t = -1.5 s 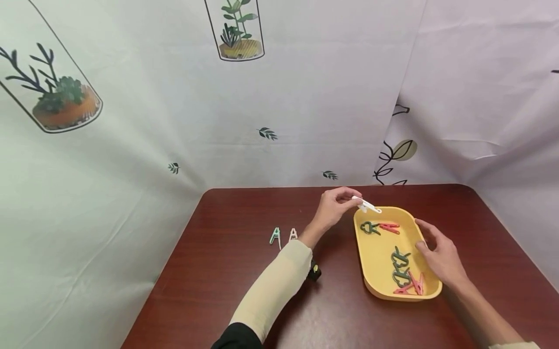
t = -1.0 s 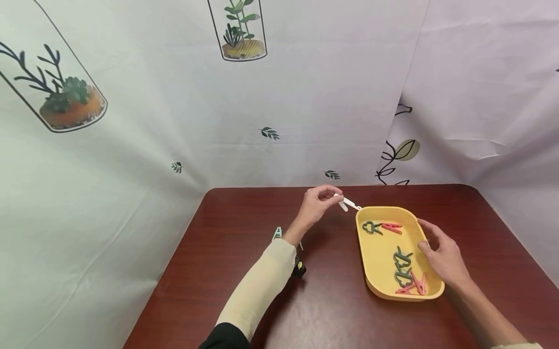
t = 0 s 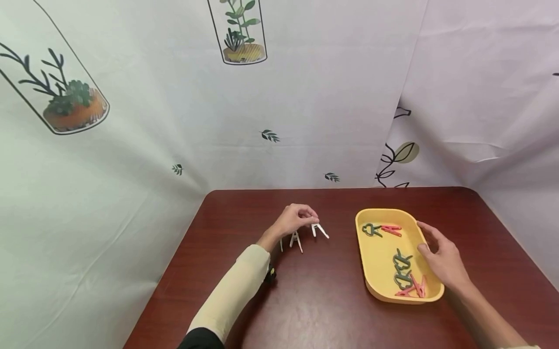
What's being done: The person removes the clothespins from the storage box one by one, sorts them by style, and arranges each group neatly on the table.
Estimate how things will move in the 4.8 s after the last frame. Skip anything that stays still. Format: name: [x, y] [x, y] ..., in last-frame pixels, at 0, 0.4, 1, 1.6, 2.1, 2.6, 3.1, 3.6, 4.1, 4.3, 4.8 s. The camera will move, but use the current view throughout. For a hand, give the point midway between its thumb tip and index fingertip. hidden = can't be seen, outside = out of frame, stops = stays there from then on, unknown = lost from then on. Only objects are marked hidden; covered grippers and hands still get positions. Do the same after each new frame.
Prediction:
left hand: [315, 222] [313, 231] [314, 233] [315, 237] [314, 240] [318, 224] [333, 199] [362, 205] [386, 222] [391, 226] [400, 235]

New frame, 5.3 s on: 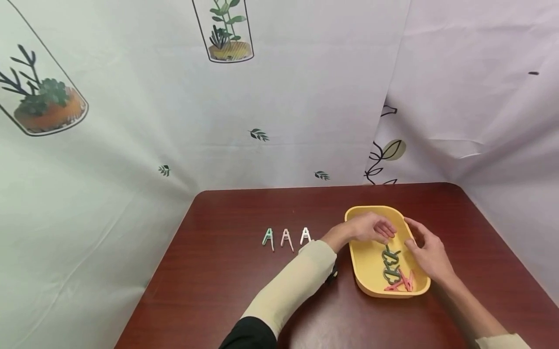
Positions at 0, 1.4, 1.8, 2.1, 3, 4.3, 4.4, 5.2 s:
dark green clip: [390, 256] [397, 258] [398, 252] [394, 245] [365, 228] [294, 251] [290, 253] [273, 263]
left hand: [392, 242] [393, 249] [395, 244] [391, 237] [357, 223] [283, 250] [280, 252] [261, 264]

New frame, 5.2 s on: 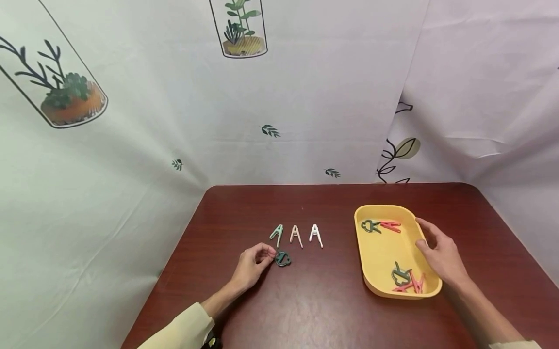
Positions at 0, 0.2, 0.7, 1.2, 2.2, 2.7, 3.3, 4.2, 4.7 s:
left hand: [270, 259] [269, 261] [264, 269] [260, 256] [265, 262] [260, 262] [260, 267] [270, 225] [299, 200]

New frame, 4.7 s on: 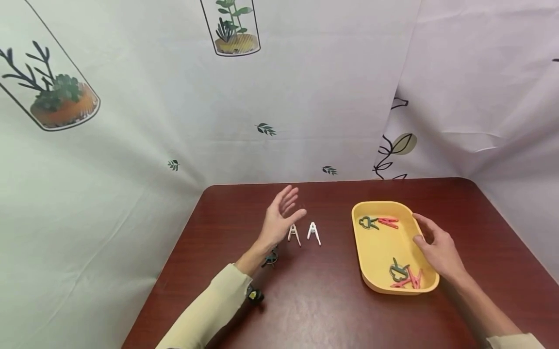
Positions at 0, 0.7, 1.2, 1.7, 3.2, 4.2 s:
left hand: [295, 199] [366, 211] [390, 229] [405, 247] [400, 265] [404, 263]

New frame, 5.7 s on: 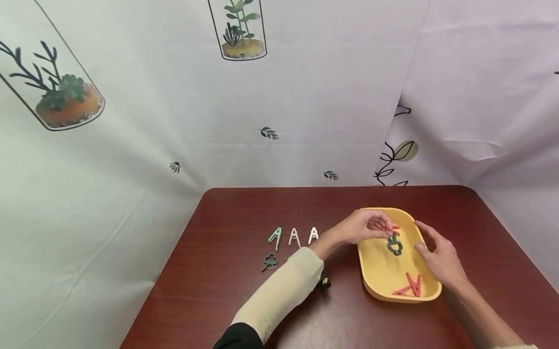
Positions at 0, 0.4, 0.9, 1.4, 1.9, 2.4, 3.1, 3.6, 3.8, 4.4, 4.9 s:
dark green clip: [394, 245] [384, 233] [365, 225] [350, 223] [336, 225] [320, 234] [301, 248] [296, 259] [296, 263] [296, 267] [295, 267]
left hand: [390, 237] [376, 225] [355, 219] [339, 220] [323, 224] [306, 235] [286, 250] [283, 259] [284, 262] [285, 265] [285, 253]

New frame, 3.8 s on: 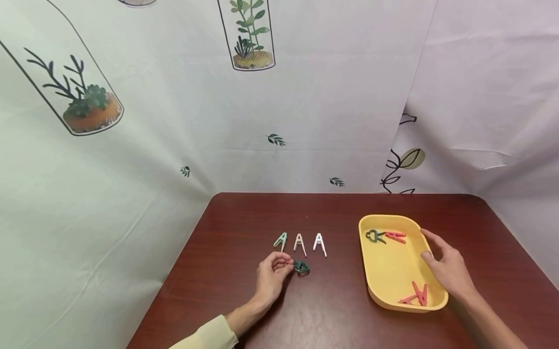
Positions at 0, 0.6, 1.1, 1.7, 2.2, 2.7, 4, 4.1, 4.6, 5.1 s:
left hand: [288, 266] [290, 270] [290, 257] [301, 270] [302, 273] [299, 268] [298, 273] [298, 273] [297, 270] [300, 260]

